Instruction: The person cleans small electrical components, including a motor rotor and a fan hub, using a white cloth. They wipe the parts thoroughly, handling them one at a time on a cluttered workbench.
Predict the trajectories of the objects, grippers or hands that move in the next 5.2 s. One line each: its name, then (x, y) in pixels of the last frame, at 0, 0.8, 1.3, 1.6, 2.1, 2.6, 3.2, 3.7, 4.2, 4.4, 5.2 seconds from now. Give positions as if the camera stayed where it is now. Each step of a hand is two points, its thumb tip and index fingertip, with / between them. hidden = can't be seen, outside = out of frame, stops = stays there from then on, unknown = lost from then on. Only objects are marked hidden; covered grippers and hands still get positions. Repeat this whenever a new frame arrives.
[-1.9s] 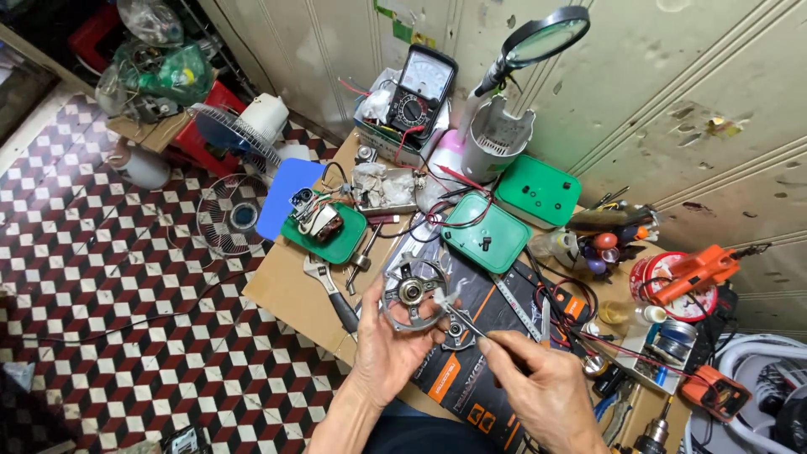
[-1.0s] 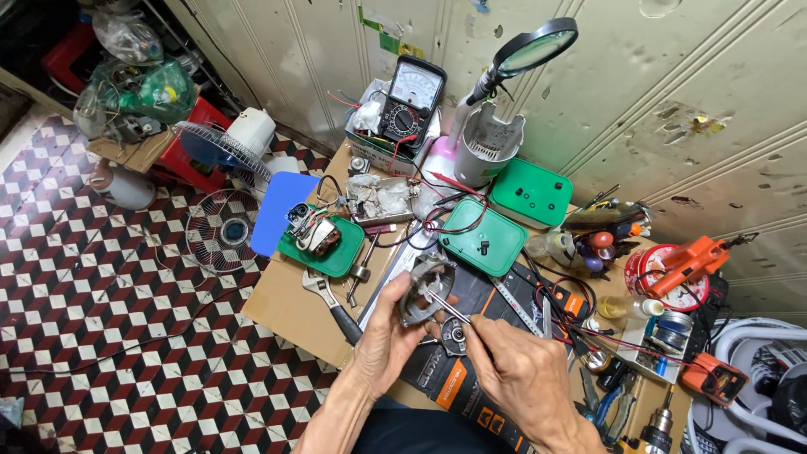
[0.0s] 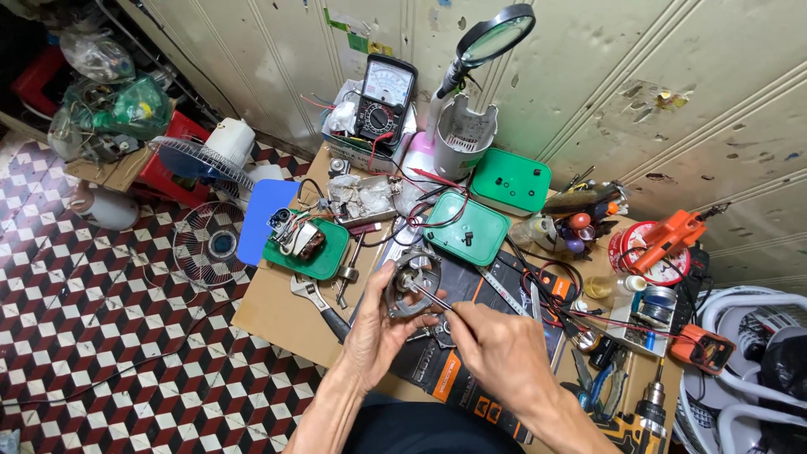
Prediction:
round metal motor end bracket: (412, 284) (449, 306) (469, 306) (479, 312) (481, 313) (510, 355) (479, 313) (485, 314) (481, 310) (472, 300) (406, 275)
metal tweezers: (438, 301) hidden hidden (513, 369) hidden hidden hidden hidden hidden hidden (433, 300)
left hand: (386, 266)/(425, 272) (462, 335)/(432, 284) (488, 323)/(442, 283) (497, 339)/(451, 288) (508, 336)/(451, 289) (496, 403)/(485, 290) (486, 334)/(448, 278) (502, 345)/(469, 279) (488, 341)/(459, 272) (483, 328)/(456, 270) (413, 283)/(394, 255)
right hand: (450, 319)/(457, 315) (490, 344)/(481, 337) (495, 331)/(502, 323) (513, 343)/(490, 350) (500, 334)/(501, 317) (542, 359)/(512, 342) (506, 335)/(503, 320) (504, 340)/(511, 315) (509, 330)/(487, 336) (497, 338)/(489, 315) (427, 306)/(427, 296)

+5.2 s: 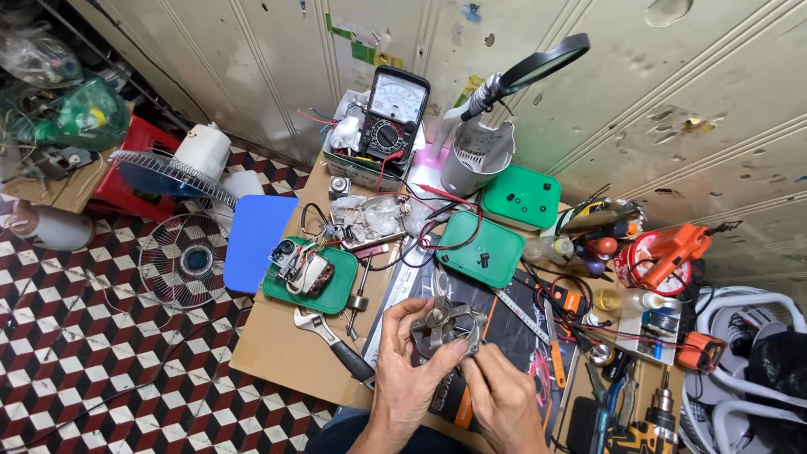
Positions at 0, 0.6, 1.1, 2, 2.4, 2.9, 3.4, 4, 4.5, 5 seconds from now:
round metal motor end bracket: (444, 329) (399, 290) (389, 310) (409, 278) (417, 291) (406, 267) stops
metal tweezers: (472, 353) (451, 340) (471, 344) (499, 336) (498, 345) (486, 330) (478, 309) (444, 256) (374, 198) (380, 194)
white cotton wad: hidden hidden hidden hidden hidden (380, 205) (380, 211) (374, 191) (359, 195) (365, 202)
left hand: (459, 347)/(427, 303) (399, 291)/(381, 276) (408, 325)/(371, 284) (384, 263)/(411, 267) (400, 258)/(392, 246) (386, 223)/(383, 218) (382, 230)/(378, 228) (353, 197)/(355, 198) (347, 201)/(355, 202) (342, 201)/(355, 200)
right hand: (466, 360)/(465, 348) (461, 354)/(463, 347) (477, 355)/(473, 349) (505, 352)/(498, 343) (504, 359)/(501, 352) (492, 342)/(490, 336) (482, 320)/(477, 317) (451, 266)/(440, 280) (374, 201)/(364, 202) (381, 204)/(377, 201)

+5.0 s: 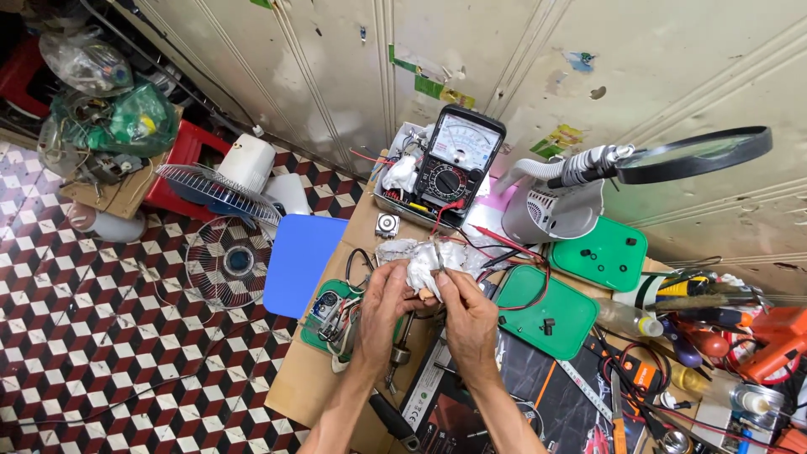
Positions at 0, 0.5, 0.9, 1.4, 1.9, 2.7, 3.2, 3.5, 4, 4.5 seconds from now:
metal tweezers: (440, 262) (437, 268) (432, 271) (453, 270) (470, 294) (507, 309) (550, 366) (548, 389) (550, 419) (565, 431)
white cotton wad: (422, 271) (420, 280) (414, 284) (435, 274) (450, 272) (459, 267) (439, 245) hidden hidden hidden
small torn piece of white cotton: hidden hidden hidden (341, 288) hidden hidden hidden hidden hidden (500, 349)
left hand: (396, 270)/(410, 263) (408, 294)/(411, 293) (394, 292)/(399, 293) (319, 288)/(329, 295) (426, 295)/(436, 272) (447, 277)/(456, 268) (428, 281)/(438, 249) (461, 255)/(460, 237) (429, 259)/(429, 261) (491, 339)/(495, 329)
right hand: (442, 278)/(436, 269) (439, 287)/(438, 274) (434, 292)/(431, 281) (454, 282)/(452, 274) (473, 286)/(463, 279) (522, 291)/(500, 284) (559, 368)/(531, 356) (557, 391)/(531, 375) (562, 423)/(538, 403) (574, 437)/(545, 423)

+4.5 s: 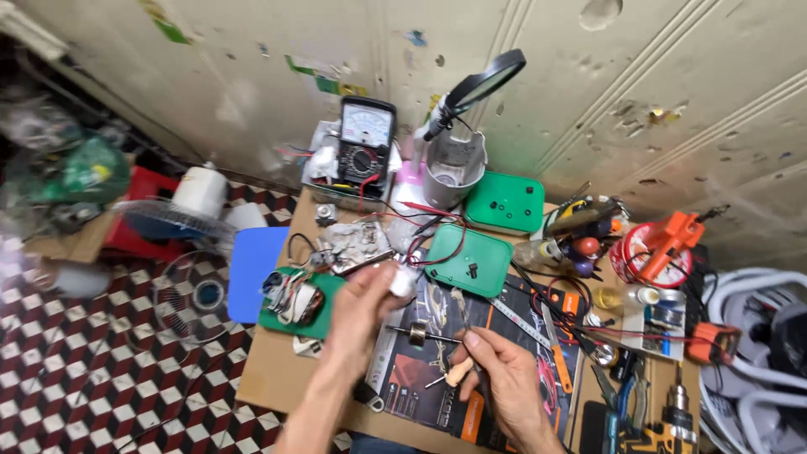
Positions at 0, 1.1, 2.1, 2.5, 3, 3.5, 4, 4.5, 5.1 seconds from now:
metal motor end bracket with stem: (470, 368) (470, 368) (470, 368) (470, 368) (470, 368) (470, 368) (470, 368) (473, 372) (482, 395)
metal tweezers: (468, 338) (476, 370) (493, 371) (485, 371) (519, 387) (543, 428) (532, 406) (557, 436) (533, 408)
small torn piece of white cotton: (403, 281) (457, 352) (479, 352) (481, 358) (511, 371) (535, 410) (525, 388) (549, 420) (522, 391)
left hand: (392, 272)/(401, 269) (440, 370)/(442, 329) (449, 352)/(462, 341) (456, 357)/(469, 344) (423, 353)/(408, 357) (388, 303)/(376, 308) (386, 309)/(370, 302) (471, 381)/(456, 352) (472, 391)/(474, 362)
right hand: (473, 338)/(455, 338) (486, 389)/(471, 373) (501, 394)/(493, 365) (501, 391)/(482, 380) (529, 407)/(521, 400) (546, 444)/(550, 436) (536, 425)/(537, 412) (561, 452)/(555, 447) (547, 427)/(536, 416)

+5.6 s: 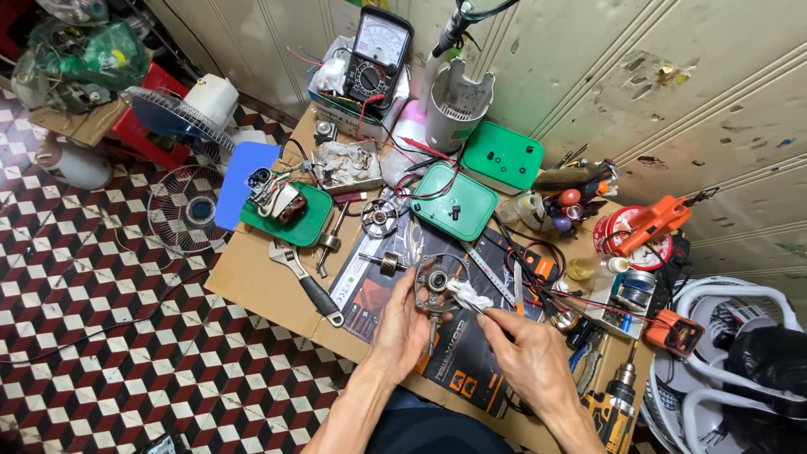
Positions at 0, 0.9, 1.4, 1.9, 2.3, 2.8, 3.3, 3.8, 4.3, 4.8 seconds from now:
metal motor end bracket with stem: (439, 281) (469, 277) (465, 285) (468, 287) (461, 284) (465, 290) (511, 324) (507, 328) (511, 334) (509, 343)
metal tweezers: (473, 308) (478, 303) (483, 309) (489, 316) hidden hidden hidden hidden hidden hidden
left hand: (409, 270)/(434, 262) (451, 278)/(463, 268) (453, 274)/(458, 283) (455, 286)/(459, 292) (449, 276)/(452, 285) (464, 290)/(451, 276) (537, 354)/(479, 281) (529, 353)/(484, 295) (537, 357)/(486, 300) (538, 363)/(490, 308)
right hand: (484, 323)/(486, 313) (482, 305)/(477, 321) (510, 316)/(495, 290) (473, 298)/(486, 323) (504, 325)/(490, 298) (481, 314)/(487, 290) (540, 333)/(521, 331) (525, 334)/(515, 340) (531, 344)/(529, 329) (528, 341)/(524, 322)

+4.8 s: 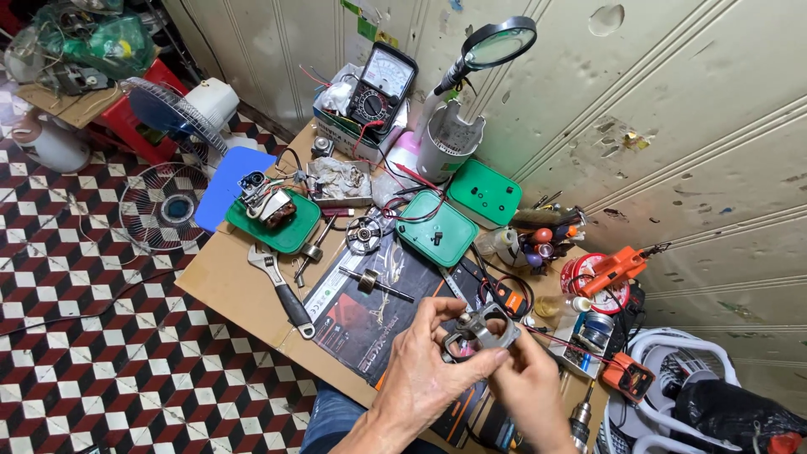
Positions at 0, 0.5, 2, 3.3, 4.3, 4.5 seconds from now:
metal motor end bracket with stem: (478, 333) (468, 326) (446, 309) (415, 285) (422, 299) (411, 290)
metal tweezers: hidden hidden (459, 350) (428, 295) (429, 307) (453, 302)
small torn piece of white cotton: hidden hidden hidden (422, 291) (423, 303) (447, 295)
left hand: (501, 356)/(462, 308) (484, 347)/(458, 313) (444, 329)/(431, 290) (385, 278)/(404, 284) (409, 296)/(405, 289) (381, 279)/(398, 289)
right hand: (491, 349)/(489, 331) (483, 346)/(470, 345) (461, 329)/(451, 338) (434, 300)/(435, 305) (437, 309)/(441, 320) (461, 306)/(451, 313)

